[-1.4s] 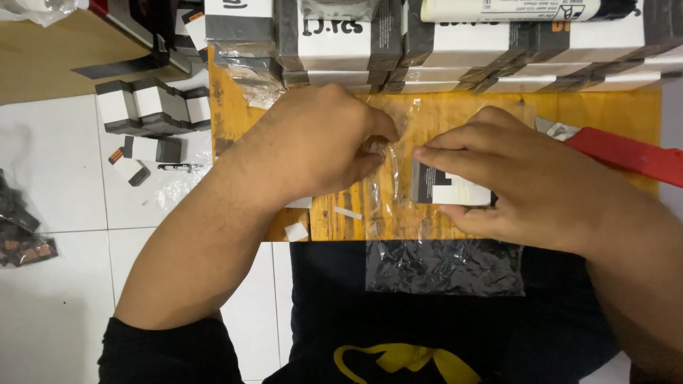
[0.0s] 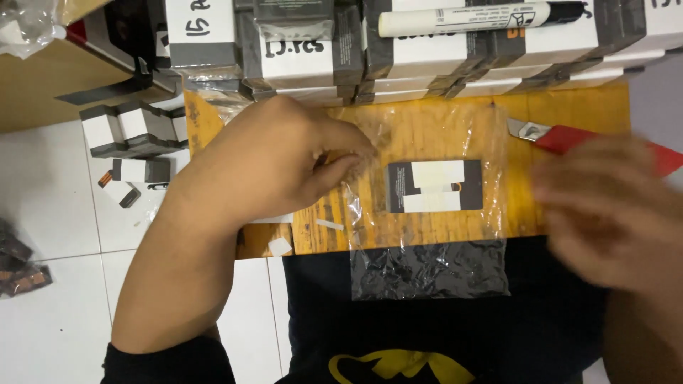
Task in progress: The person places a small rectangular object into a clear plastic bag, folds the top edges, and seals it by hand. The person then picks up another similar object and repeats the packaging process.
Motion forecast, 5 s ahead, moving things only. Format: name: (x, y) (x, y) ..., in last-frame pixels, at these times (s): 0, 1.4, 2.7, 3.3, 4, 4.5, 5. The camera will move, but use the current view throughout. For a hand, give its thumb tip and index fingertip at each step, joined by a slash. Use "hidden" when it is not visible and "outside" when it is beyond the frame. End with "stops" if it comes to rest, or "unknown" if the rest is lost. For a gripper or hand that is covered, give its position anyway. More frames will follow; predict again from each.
clear plastic bag: (429, 203) (437, 192) (440, 162) (455, 162) (444, 162) (440, 164) (437, 167)
left hand: (349, 161)/(363, 165) (392, 250)/(387, 209) (388, 168)/(419, 160) (410, 186)/(407, 117) (414, 204)/(410, 147) (408, 203)/(411, 167) (410, 208)/(410, 173)
right hand: (550, 208)/(540, 188) (480, 249)/(490, 191) (496, 159)/(484, 146) (513, 173)/(526, 120) (483, 211)/(472, 155) (495, 182)/(473, 156) (489, 184)/(470, 162)

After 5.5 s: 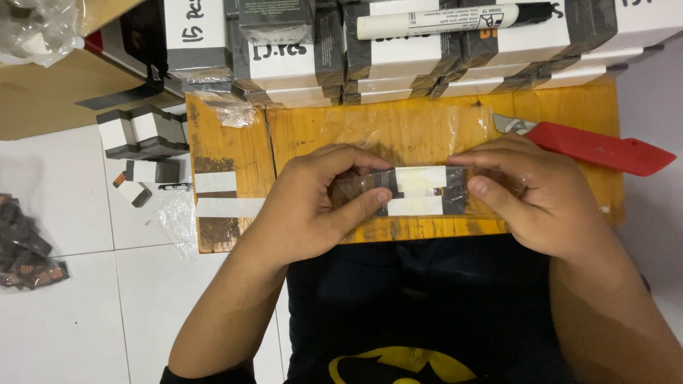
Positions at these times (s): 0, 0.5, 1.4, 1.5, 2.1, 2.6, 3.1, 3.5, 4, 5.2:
clear plastic bag: (419, 163) (419, 163) (422, 163) (423, 164) (417, 163) (401, 163) (401, 167) (415, 171) (415, 167) (420, 179)
left hand: (387, 197)/(390, 169) (380, 175)/(387, 160) (375, 169)/(395, 166) (375, 169)/(395, 166) (376, 173)/(395, 164) (352, 172)/(370, 145) (354, 208)/(378, 181) (405, 226)/(407, 185) (403, 229)/(412, 178) (368, 207)/(396, 193)
right hand: (470, 182)/(454, 159) (468, 167)/(458, 160) (482, 159)/(478, 144) (487, 157)/(485, 143) (414, 243)/(417, 167) (419, 233)/(419, 180) (424, 231)/(413, 173) (416, 235)/(431, 190) (413, 236)/(417, 126) (436, 171)/(450, 177)

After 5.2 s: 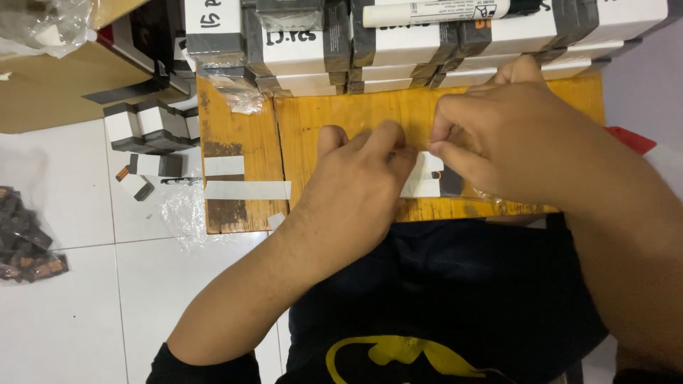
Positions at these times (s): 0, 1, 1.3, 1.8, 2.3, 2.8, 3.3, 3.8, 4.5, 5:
clear plastic bag: (420, 155) (420, 167) (430, 175) (424, 173) (436, 176) (429, 175) (420, 174) (419, 176) (413, 175) (402, 175)
left hand: (372, 182)/(399, 168) (402, 178)/(384, 187) (411, 164)/(425, 121) (390, 147)/(398, 164) (381, 142)/(397, 164) (386, 145)/(401, 159) (380, 157)/(399, 170) (392, 152)/(402, 169) (380, 187)/(392, 175) (335, 163)/(341, 173)
right hand: (436, 147)/(449, 153) (419, 170)/(435, 163) (419, 168)/(436, 165) (422, 171)/(433, 159) (485, 150)/(493, 140) (435, 249)/(419, 103) (420, 222)/(418, 148) (417, 211)/(421, 157) (415, 204)/(422, 164) (417, 199)/(422, 166)

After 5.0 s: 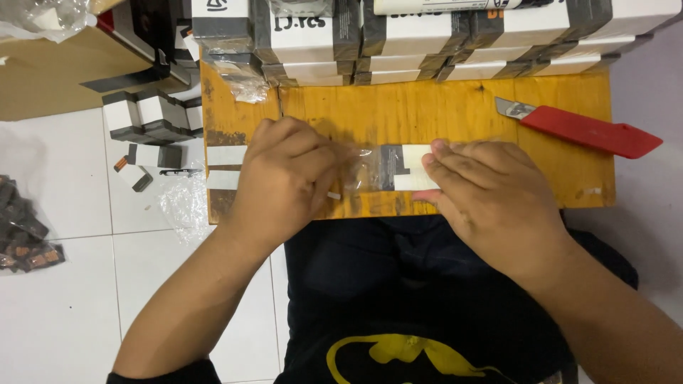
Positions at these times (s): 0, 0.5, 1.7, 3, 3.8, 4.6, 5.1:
small grey and white taped box bundle: (417, 167) (425, 170) (433, 167) (404, 155) (310, 172) hidden hidden
clear plastic bag: (406, 167) (425, 169) (433, 163) (390, 154) (301, 172) (321, 193) (333, 197)
left hand: (339, 154)/(345, 164) (415, 179)/(415, 166) (415, 176)/(423, 172) (367, 203)/(381, 163) (290, 208)/(287, 182) (361, 227)/(368, 207) (364, 232)/(382, 206)
right hand: (420, 193)/(427, 159) (425, 189)/(431, 164) (441, 187)/(443, 181) (428, 183)/(424, 168) (358, 199)/(338, 177) (213, 178)/(221, 165) (222, 181)/(233, 168)

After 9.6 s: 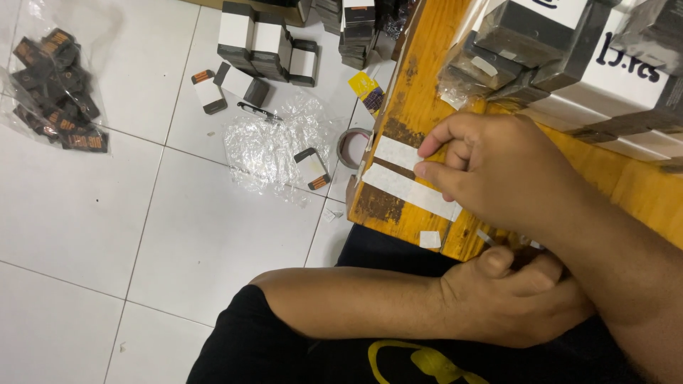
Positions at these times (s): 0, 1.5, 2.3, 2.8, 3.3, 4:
left hand: (579, 304)/(599, 283) (583, 302)/(602, 277) (588, 307)/(603, 282) stops

